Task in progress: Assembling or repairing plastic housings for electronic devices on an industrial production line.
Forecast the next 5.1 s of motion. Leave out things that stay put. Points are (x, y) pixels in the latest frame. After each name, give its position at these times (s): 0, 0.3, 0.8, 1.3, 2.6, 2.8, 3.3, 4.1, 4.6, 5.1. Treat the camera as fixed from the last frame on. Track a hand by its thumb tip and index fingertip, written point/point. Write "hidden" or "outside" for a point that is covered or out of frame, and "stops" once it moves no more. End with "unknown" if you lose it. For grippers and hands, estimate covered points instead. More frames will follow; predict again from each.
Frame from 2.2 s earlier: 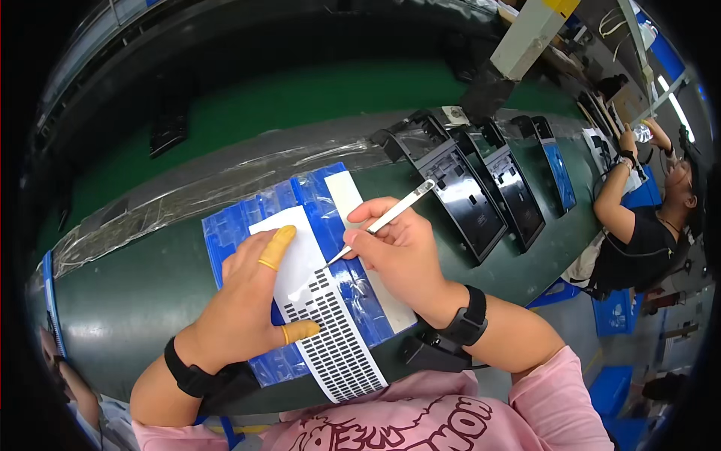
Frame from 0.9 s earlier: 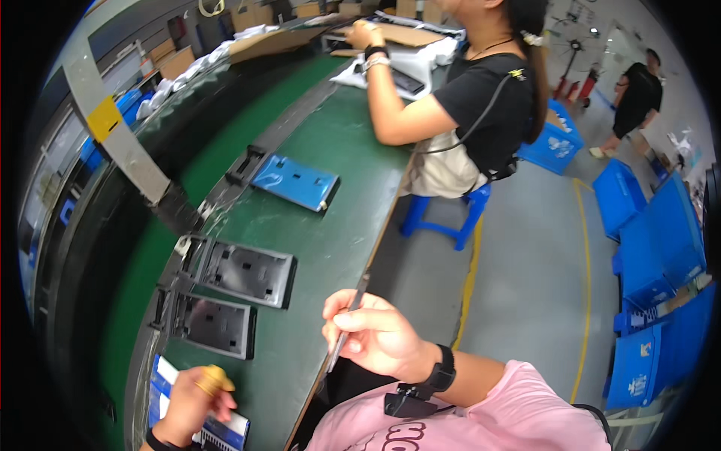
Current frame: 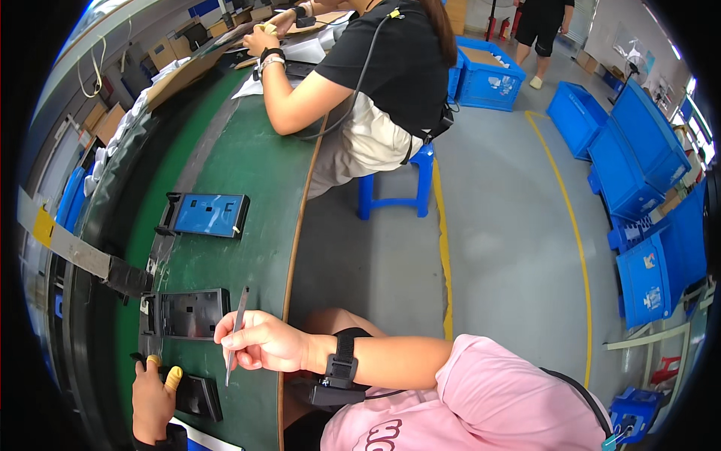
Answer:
metal tweezers: (237, 335) (236, 333) (233, 337) (238, 339) outside outside outside outside (198, 441) (198, 442)
black plastic housing: (187, 391) (190, 392) (172, 423) hidden outside outside outside outside outside outside
left hand: (177, 373)/(156, 364) (181, 375)/(159, 367) (152, 419)/(142, 410) unknown
right hand: (228, 341)/(223, 338) (226, 338)/(222, 335) (226, 344)/(222, 341) (230, 342)/(226, 341) outside outside unknown

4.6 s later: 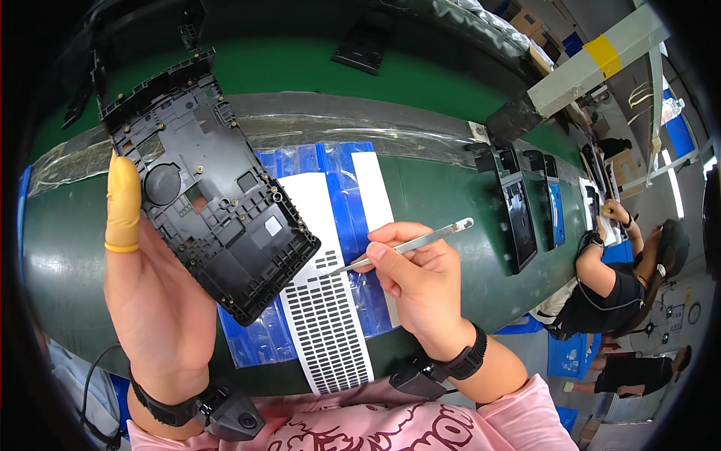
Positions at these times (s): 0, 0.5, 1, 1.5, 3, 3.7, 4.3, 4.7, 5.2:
metal tweezers: (403, 247) (403, 248) (409, 239) (406, 255) (467, 178) (452, 185) (409, 204) (402, 227) (397, 228)
black plastic housing: (194, 169) (203, 170) (302, 213) (307, 214) (210, 121) (142, 63) stops
black plastic housing: (364, 43) (364, 43) (364, 43) (364, 43) (364, 43) (364, 43) (215, 56) (236, 167) (218, 170)
left hand: (114, 184)/(150, 144) (127, 174)/(180, 119) (241, 204)/(273, 170) (253, 225)/(278, 184) (180, 118)/(198, 83) (252, 39)/(241, 39) (158, 83)/(208, 85) (156, 234)/(197, 156) (156, 190)/(173, 147)
right hand: (376, 249)/(373, 234) (378, 248)/(377, 233) (400, 238)/(406, 196) (388, 259)/(386, 218) (452, 162)/(455, 149) (436, 173)/(435, 161) (377, 200)/(377, 186) (365, 234)/(367, 215) (365, 235)/(363, 216)

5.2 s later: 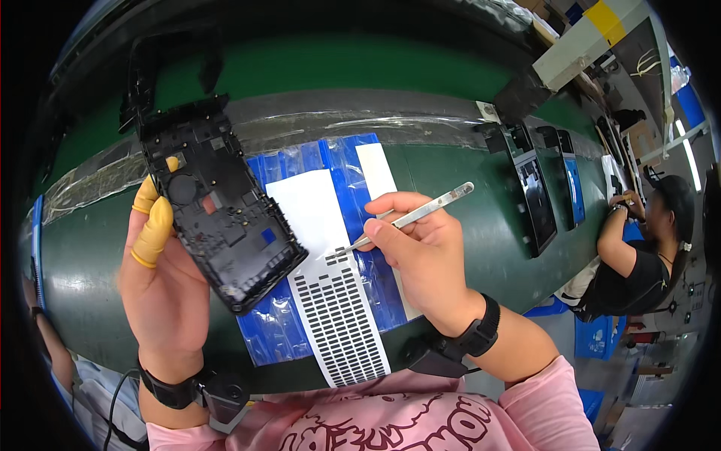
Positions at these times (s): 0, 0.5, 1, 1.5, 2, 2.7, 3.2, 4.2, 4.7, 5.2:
metal tweezers: (406, 219) (438, 208) (375, 235) (371, 241) (370, 241) (410, 221) (398, 231) (376, 224) (369, 224) (409, 200)
black plastic housing: (208, 186) (229, 191) (291, 199) (297, 199) (297, 198) (197, 176) (187, 207) (310, 224) stops
left hand: (159, 208)/(173, 164) (189, 193)/(208, 170) (233, 225)/(242, 173) (235, 234)/(239, 179) (236, 236)/(235, 180) (149, 210)/(144, 155) (121, 213)/(146, 174) (236, 234)/(246, 189) stops
right hand: (373, 228)/(370, 209) (417, 205)/(415, 176) (352, 244)/(346, 204) (349, 251)/(342, 209) (346, 245)/(344, 203) (378, 228)/(376, 205) (350, 249)/(345, 231) (350, 234)/(351, 191) (340, 237)/(337, 196) (403, 193)/(398, 157)

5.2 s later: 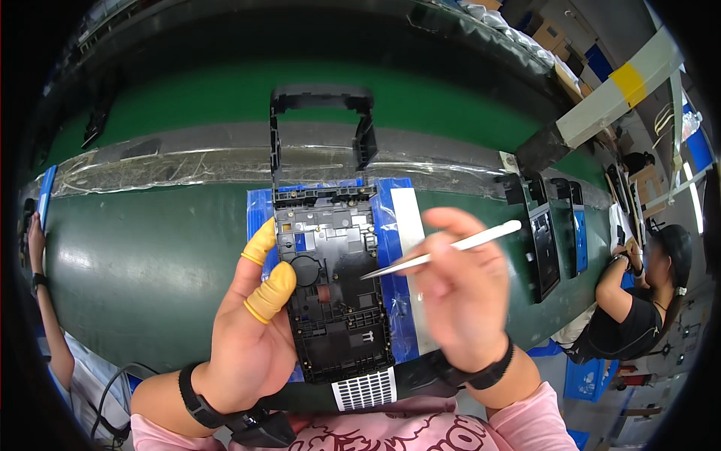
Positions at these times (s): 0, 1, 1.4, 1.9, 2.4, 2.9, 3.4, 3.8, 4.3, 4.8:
metal tweezers: (443, 251) (562, 353) (563, 348) (521, 299) (434, 254) (434, 255) (442, 280) (418, 293) stops
black plastic housing: (330, 250) (262, 65) stops
black plastic housing: (542, 241) (545, 244) (550, 271) (240, 207) (206, 236) (236, 233) (329, 257) (336, 249) (332, 248) (328, 249)
left hand: (286, 270)/(289, 219) (526, 246)/(513, 255) (525, 234)/(512, 243) (202, 190)/(245, 184) (157, 214)/(232, 150) (183, 183)/(249, 170) (318, 286)/(317, 224) (321, 268)/(312, 224) (309, 268)/(307, 221) (309, 269)/(304, 218)
right hand: (439, 246)/(437, 212) (569, 349)/(569, 336) (567, 346)/(567, 332) (504, 304)/(496, 281) (411, 257)/(411, 242) (407, 255)/(407, 236) (406, 288)/(412, 250) (384, 300)/(386, 269) stops

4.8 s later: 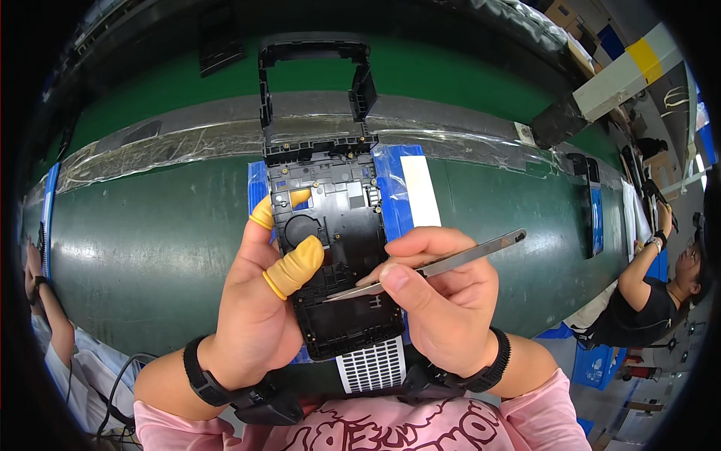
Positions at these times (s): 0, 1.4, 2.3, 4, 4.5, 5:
metal tweezers: (427, 268) (450, 241) (420, 249) (561, 300) (614, 314) (541, 273)
black plastic housing: (331, 216) (260, 194) (336, 226) (242, 56) stops
left hand: (311, 240)/(307, 186) (200, 181)/(252, 155) (259, 216)/(307, 190) (272, 26)/(286, 31) (240, 87)/(259, 49) (238, 172)/(233, 123)
right hand: (393, 277)/(393, 242) (428, 239)/(426, 223) (396, 255)/(399, 217) (559, 294)/(554, 287) (606, 302)/(595, 294) (592, 266)/(607, 247)

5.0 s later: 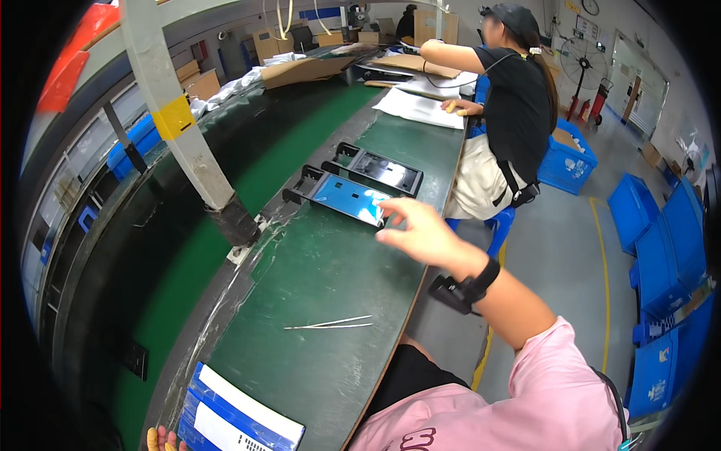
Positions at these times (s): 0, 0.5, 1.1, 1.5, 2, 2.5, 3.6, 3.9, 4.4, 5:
black plastic housing: (379, 170) (384, 161) (202, 432) (199, 448) (198, 449) outside outside outside outside outside
left hand: (169, 444)/(152, 428) (168, 448)/(151, 431) (214, 443)/(192, 413) (194, 442)/(198, 424) (176, 443)/(194, 420) (170, 448)/(188, 424) outside/(193, 435) outside/(230, 445) outside outside
right hand: (382, 238)/(383, 199) (409, 187)/(418, 146) outside/(229, 415) outside outside outside outside/(223, 412) outside/(196, 430) outside/(210, 449) outside/(234, 421)

